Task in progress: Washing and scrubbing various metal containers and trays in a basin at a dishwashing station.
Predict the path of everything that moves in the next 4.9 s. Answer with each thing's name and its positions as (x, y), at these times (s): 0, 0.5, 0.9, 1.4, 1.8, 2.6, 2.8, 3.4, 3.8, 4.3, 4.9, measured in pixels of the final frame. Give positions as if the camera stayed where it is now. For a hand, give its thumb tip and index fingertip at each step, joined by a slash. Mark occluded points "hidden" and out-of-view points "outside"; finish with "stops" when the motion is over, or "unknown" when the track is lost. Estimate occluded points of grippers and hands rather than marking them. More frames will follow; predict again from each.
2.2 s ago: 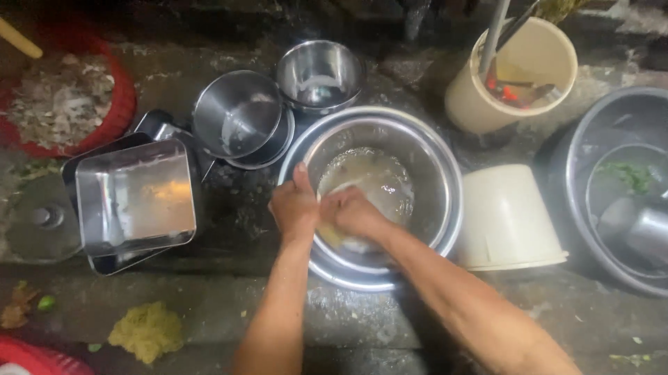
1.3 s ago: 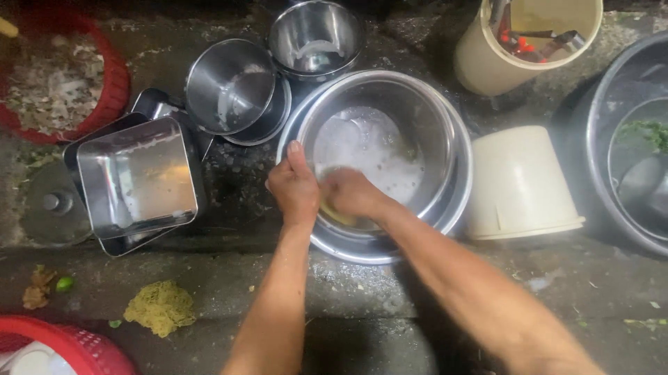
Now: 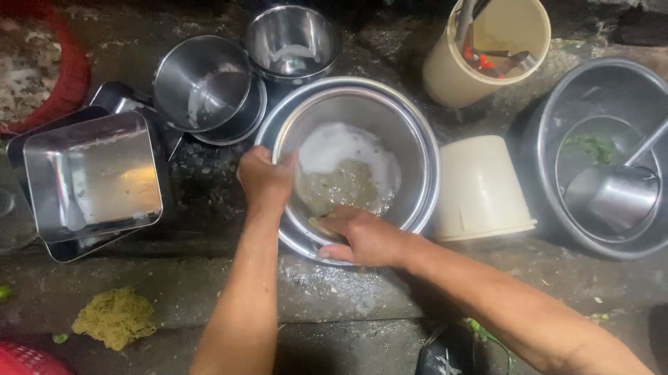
large steel mixing bowl: (351, 165) (334, 164) (340, 162) (350, 167) (346, 169) (350, 172) (344, 168) (346, 143) (392, 99) (376, 103) (347, 169)
yellow mesh scrubber: (324, 225) (323, 224) (324, 228) (375, 191) (363, 224) (316, 151) (364, 177) (350, 166) (331, 174) (350, 182) (364, 159)
left hand: (293, 157)/(276, 160) (285, 162)/(275, 162) (283, 183)/(282, 182) (291, 162)/(287, 144) (293, 161)/(293, 152) (295, 172)/(287, 162) (296, 166)/(292, 157) (319, 141)/(331, 127) (358, 112)/(382, 107) (314, 85)/(336, 52) (285, 148)/(290, 121)
right hand: (310, 252)/(316, 230) (321, 255)/(318, 230) (329, 240)/(338, 238) (375, 211)/(374, 203) (368, 235)/(384, 245) (311, 167)/(314, 171) (366, 186)/(368, 186) (343, 184)/(345, 175) (323, 178)/(329, 160) (347, 162)/(355, 160) (366, 177)/(365, 173)

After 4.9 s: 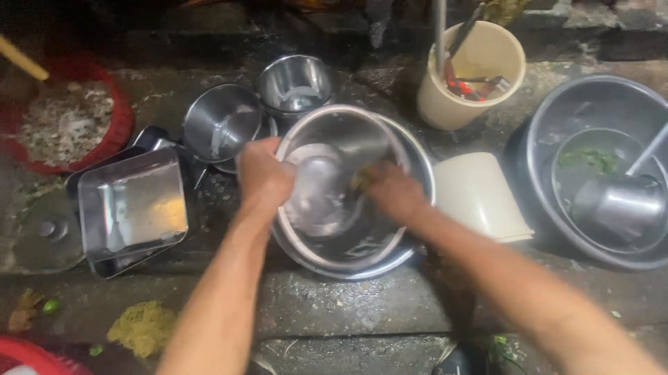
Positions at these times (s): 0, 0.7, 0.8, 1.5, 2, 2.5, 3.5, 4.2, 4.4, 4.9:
large steel mixing bowl: (342, 185) (346, 192) (342, 189) (349, 191) (358, 202) (359, 199) (365, 167) (343, 174) (351, 147) (355, 93)
yellow mesh scrubber: (363, 179) (358, 240) (360, 232) (366, 200) (381, 230) (322, 237) (414, 97) (409, 116) (445, 102) (451, 125)
left hand: (287, 170)/(291, 147) (305, 161)/(303, 136) (302, 158)/(303, 135) (300, 154)/(304, 135) (306, 160)/(311, 141) (309, 167)/(313, 153) (336, 145)/(344, 124) (343, 124)/(354, 124) (294, 129)/(303, 118) (298, 148)/(272, 131)
right hand: (366, 196)/(365, 192) (368, 247)/(373, 246) (374, 245)/(378, 244) (369, 218)/(372, 216) (380, 240)/(385, 242) (323, 239)/(321, 231) (407, 123)/(403, 100) (400, 121)/(402, 108) (420, 117)/(427, 102) (412, 133)/(430, 119)

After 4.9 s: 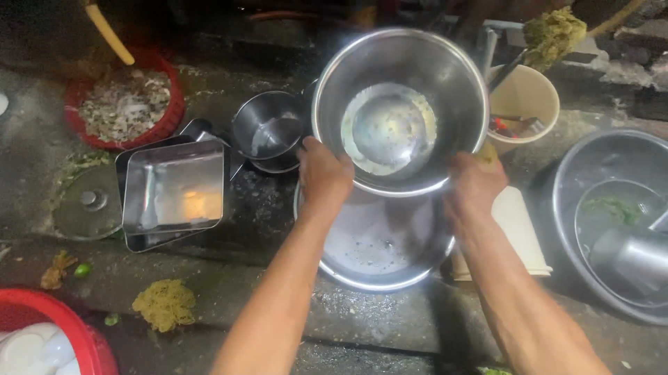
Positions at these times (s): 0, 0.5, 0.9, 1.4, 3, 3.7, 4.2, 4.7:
large steel mixing bowl: (400, 112) (397, 114) (404, 115) (374, 153) (425, 69) (321, 66) (176, 93) (205, 90)
yellow mesh scrubber: (485, 154) (497, 120) (456, 121) (427, 118) (512, 71) (369, 204) (374, 236) (365, 233)
left hand: (340, 155)/(317, 136) (405, 196)/(410, 189) (395, 135)/(387, 142) (387, 140)/(376, 130) (477, 93)/(483, 82) (325, 96)/(312, 97) (218, 110)/(194, 97) (231, 105)/(231, 94)
right hand: (447, 156)/(466, 146) (460, 125)/(482, 115) (438, 120)/(450, 108) (443, 126)/(432, 104) (477, 134)/(486, 74) (385, 198)/(382, 191) (370, 241)/(371, 242) (365, 253)/(370, 242)

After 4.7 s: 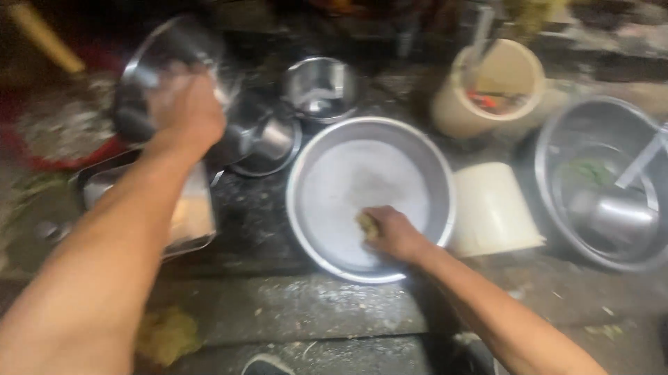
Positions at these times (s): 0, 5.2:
right hand: (370, 244)/(374, 232) outside

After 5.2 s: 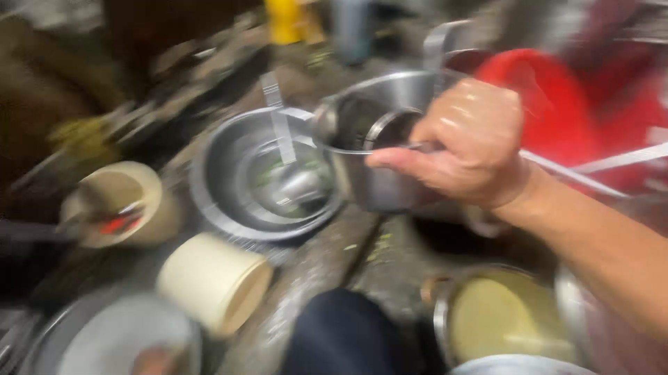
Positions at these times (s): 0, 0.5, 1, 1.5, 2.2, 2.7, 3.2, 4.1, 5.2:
yellow mesh scrubber: hidden outside outside outside (102, 334) (151, 352) hidden hidden hidden
small steel pot: (388, 141) (294, 226) (276, 204) (104, 355) outside outside outside outside (135, 364)
right hand: (369, 161)/(420, 149) (298, 183)/(316, 200) (291, 162)/(313, 178) (70, 293)/(94, 295) (97, 350)/(104, 337) (158, 358)/(162, 345) outside/(125, 374) (142, 369)/(149, 360) outside

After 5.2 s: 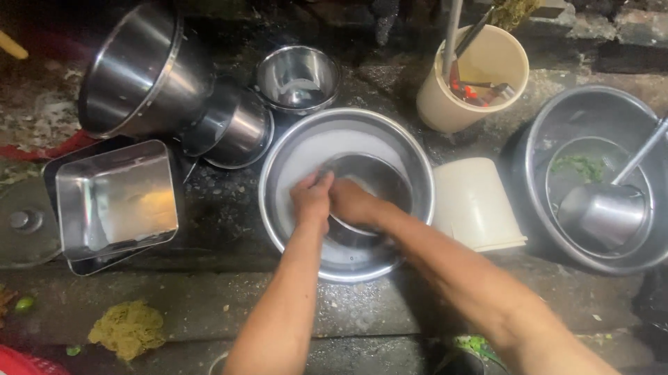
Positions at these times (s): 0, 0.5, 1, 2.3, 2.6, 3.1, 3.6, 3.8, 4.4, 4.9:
yellow mesh scrubber: hidden (346, 163) (373, 196) (360, 172) (357, 170) (369, 174) (401, 135) (420, 132) (406, 154) (394, 174)
small steel pot: (363, 200) (368, 208) (342, 170) (347, 184) (348, 199) (347, 182) (382, 196) (381, 197) (371, 146) (361, 113)
left hand: (332, 168)/(319, 168) (337, 187)/(334, 163) (316, 193)/(299, 160) (307, 159)/(311, 184) (315, 183)/(329, 189) (306, 153)/(303, 178) (362, 152)/(350, 174) (348, 139)/(343, 157) (307, 145)/(323, 138) (285, 121)/(304, 143)
right hand: (334, 206)/(334, 206) (350, 172)/(349, 159) (351, 204)/(365, 209) (351, 182)/(365, 159) (351, 176)/(361, 155) (365, 184)/(378, 154) (387, 129)/(388, 135) (408, 124)/(401, 131) (419, 138)/(392, 131) (400, 158)/(378, 153)

